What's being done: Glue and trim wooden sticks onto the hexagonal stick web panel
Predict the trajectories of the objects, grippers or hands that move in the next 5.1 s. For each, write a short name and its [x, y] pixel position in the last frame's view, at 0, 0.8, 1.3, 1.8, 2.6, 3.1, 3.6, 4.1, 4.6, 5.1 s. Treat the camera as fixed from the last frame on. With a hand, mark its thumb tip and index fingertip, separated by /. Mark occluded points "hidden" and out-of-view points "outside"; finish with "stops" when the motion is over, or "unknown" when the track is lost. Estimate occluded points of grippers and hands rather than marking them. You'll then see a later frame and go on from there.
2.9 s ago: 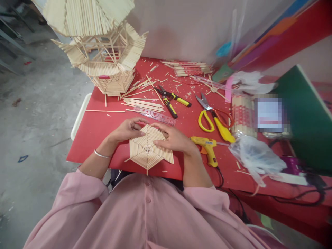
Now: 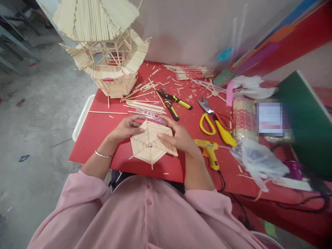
hexagonal stick web panel: [150, 144] [150, 126] [149, 136] [147, 141] [153, 153] [149, 154] [148, 157] stops
left hand: [147, 132]/[148, 121] [120, 100]/[137, 108] [140, 120]/[140, 117] [138, 131]/[134, 130] [140, 128]/[141, 131] [151, 134]/[148, 137] [153, 135]/[148, 137] stops
right hand: [158, 135]/[157, 116] [166, 122]/[167, 115] [162, 150]/[164, 134] [172, 151]/[173, 136] [162, 134]/[164, 121] [153, 133]/[153, 124] [150, 135]/[151, 127] [149, 137]/[151, 135] stops

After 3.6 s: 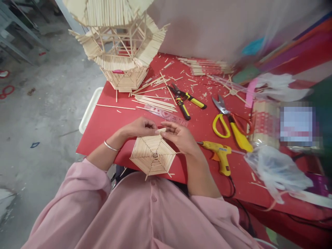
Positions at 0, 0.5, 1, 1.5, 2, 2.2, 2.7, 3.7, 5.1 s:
hexagonal stick web panel: [155, 155] [153, 155] [154, 154] [153, 155] [154, 153] [155, 152] [155, 152] [162, 156] [151, 144]
left hand: [162, 134]/[156, 134] [163, 135]/[155, 134] [164, 132]/[155, 133] [164, 133]/[155, 133] [160, 129]/[155, 132] [162, 128]/[157, 131] [162, 127]/[157, 129] [171, 130]/[161, 130] [126, 96]/[126, 108]
right hand: [159, 133]/[159, 124] [157, 135]/[159, 133] [159, 133]/[162, 132] [159, 134]/[161, 132] [162, 132]/[161, 132] [161, 131]/[163, 129] [161, 130]/[164, 128] [160, 133]/[160, 132] [160, 125]/[164, 128]

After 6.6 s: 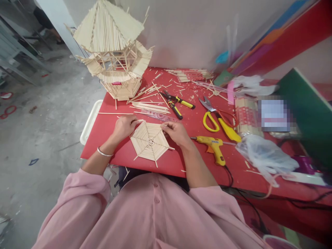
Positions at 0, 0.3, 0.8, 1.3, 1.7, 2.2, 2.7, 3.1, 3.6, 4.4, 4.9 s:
short wooden stick: [137, 121] [137, 119] [137, 119] [131, 111] [134, 112] [132, 112] [137, 117] [138, 115] [133, 112] [142, 113] [129, 102]
left hand: [140, 121]/[136, 126] [135, 120]/[135, 124] [134, 120]/[134, 124] [131, 112]/[127, 112] [138, 114]/[132, 117] [130, 114]/[128, 118] [138, 120]/[137, 121] [137, 120]/[136, 122] [132, 116]/[132, 120] [146, 112]/[144, 117] [127, 102]/[130, 104]
right hand: [158, 125]/[160, 127] [157, 124]/[160, 127] [156, 125]/[159, 127] [157, 125]/[158, 126] [163, 124]/[160, 121] [173, 119]/[171, 116] [141, 119]/[139, 116] [138, 118]/[140, 119] [152, 116]/[155, 120] [159, 103]/[160, 112] [182, 115]/[179, 116]

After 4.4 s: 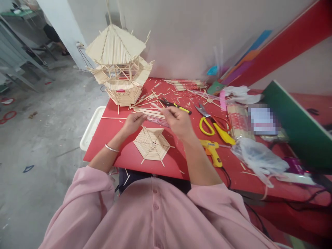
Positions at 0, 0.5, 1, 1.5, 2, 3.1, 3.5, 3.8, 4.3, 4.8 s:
yellow utility knife: [223, 133] [223, 133] [223, 133] [219, 127] [272, 117] [171, 141] [175, 149] [178, 153] [175, 153] [183, 139]
short wooden stick: [144, 117] [131, 107] [151, 119] [151, 115] [145, 116] [163, 131] [170, 138] [172, 140] [172, 141] [167, 131]
left hand: [147, 116]/[146, 121] [130, 107]/[132, 109] [154, 122]/[151, 125] [153, 118]/[151, 123] [148, 116]/[147, 120] [165, 136]/[161, 142] [171, 144]/[166, 152] [173, 148]/[168, 154] [173, 148]/[169, 157] [171, 138]/[167, 144]
right hand: [160, 107]/[161, 116] [181, 118]/[178, 120] [195, 111]/[192, 109] [219, 134]/[220, 123] [258, 115]/[262, 121] [173, 146]/[169, 134] [177, 154]/[173, 143] [178, 156]/[175, 146] [176, 157]/[173, 147] [187, 142]/[181, 132]

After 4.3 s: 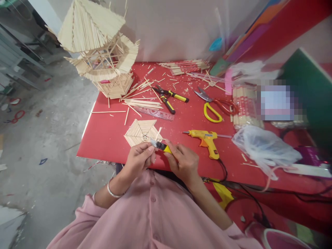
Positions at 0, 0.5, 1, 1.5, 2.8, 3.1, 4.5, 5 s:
yellow utility knife: [164, 147] [169, 132] [178, 120] [176, 117] [170, 125] [199, 99] [172, 135] [172, 135]
short wooden stick: [158, 135] [152, 125] [163, 115] [164, 116] [158, 122] [152, 124] [162, 124] [162, 123]
left hand: [157, 144]/[156, 152] [154, 133]/[154, 139] [164, 122]/[161, 132] [165, 120]/[164, 131] [161, 129]/[159, 140] [155, 131]/[154, 140] [162, 132]/[162, 139] [161, 133]/[159, 144]
right hand: [165, 151]/[163, 140] [176, 135]/[171, 124] [175, 129]/[171, 120] [176, 127]/[173, 120] [173, 132]/[169, 125] [202, 113]/[200, 107] [173, 141]/[169, 132] [172, 142]/[169, 132]

